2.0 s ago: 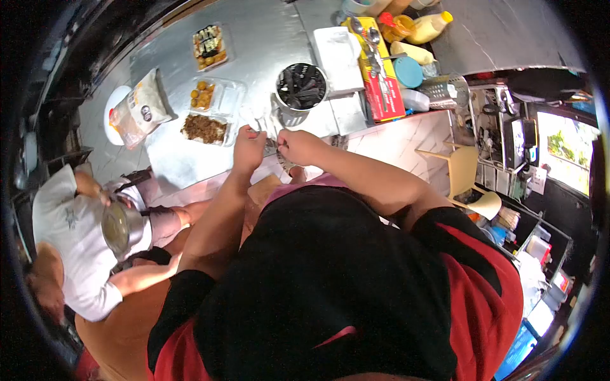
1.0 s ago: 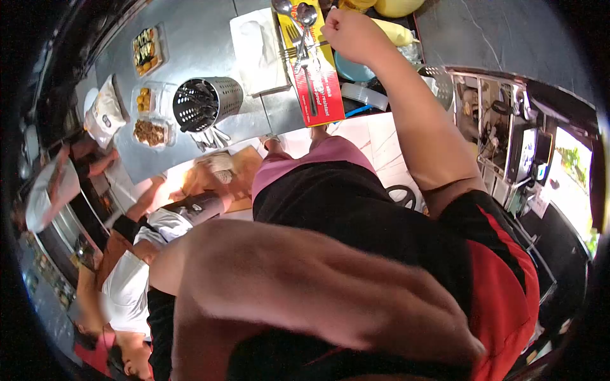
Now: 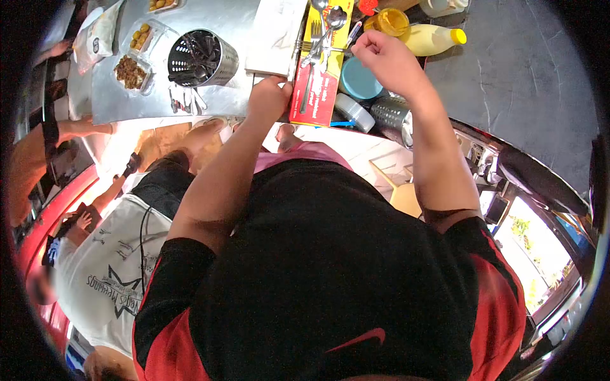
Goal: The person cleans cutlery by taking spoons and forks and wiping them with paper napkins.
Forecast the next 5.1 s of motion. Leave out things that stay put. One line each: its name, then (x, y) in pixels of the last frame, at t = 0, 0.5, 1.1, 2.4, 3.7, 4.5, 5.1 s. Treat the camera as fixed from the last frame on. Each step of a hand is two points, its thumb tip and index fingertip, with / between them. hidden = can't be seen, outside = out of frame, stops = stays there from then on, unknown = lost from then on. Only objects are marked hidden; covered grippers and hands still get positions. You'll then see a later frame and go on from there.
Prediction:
metal fork: (292, 67) (283, 82) (267, 75) (279, 9) (308, 73) (277, 75) hidden
metal spoon: (320, 7) (320, 1) (311, 1) (338, 4) (326, 37) (372, 70) (411, 65)
left hand: (288, 84)/(285, 82) (279, 99)/(274, 103) (264, 98)/(264, 104) (282, 41)/(291, 42) (303, 84)/(313, 96) (339, 100)/(337, 113) (285, 9)/(269, 14)
right hand: (354, 49)/(361, 55) (331, 0)/outside outside (337, 2)/(331, 8) (329, 19)/(311, 35) (355, 60)/(301, 86) (402, 58)/(396, 96)

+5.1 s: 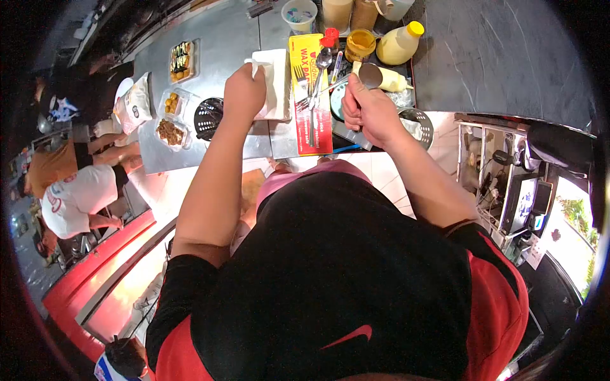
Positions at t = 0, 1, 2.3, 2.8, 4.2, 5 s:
metal spoon: (368, 77) (366, 56) (302, 63) (312, 59) (292, 82) (267, 70)
white paper napkins: (269, 81) (329, 101) (272, 98) (284, 95) (284, 117) (261, 125)
left hand: (261, 68)/(254, 74) (275, 75)/(250, 69) (241, 66)/(253, 85) (272, 93)/(266, 86) (270, 81)/(274, 101) (223, 129)/(228, 120)
right hand: (353, 75)/(360, 110) (339, 84)/(338, 81) (272, 96)/(271, 88) (283, 84)/(279, 72) (281, 96)/(278, 90) (265, 111)/(271, 97)

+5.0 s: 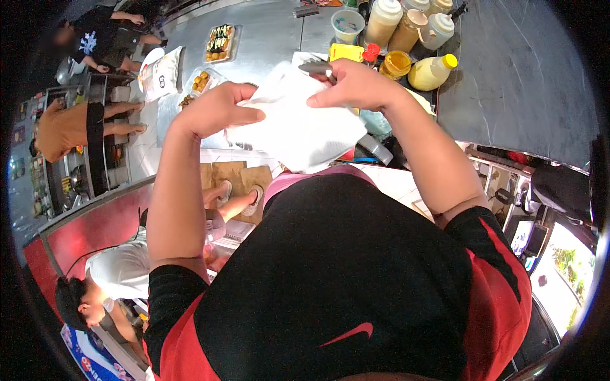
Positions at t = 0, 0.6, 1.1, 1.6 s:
metal fork: hidden (324, 50) (309, 69) (306, 67)
metal spoon: (316, 70) (329, 63) (313, 80) (309, 75)
white paper napkins: (297, 119) (277, 106) (267, 116) (276, 136)
left hand: (260, 115)/(265, 108) (236, 94)/(235, 89) (230, 100)/(234, 99) (246, 136)/(257, 121)
right hand: (308, 107)/(313, 95) (313, 92)/(313, 80) (304, 115)/(302, 85) (307, 107)/(320, 97)

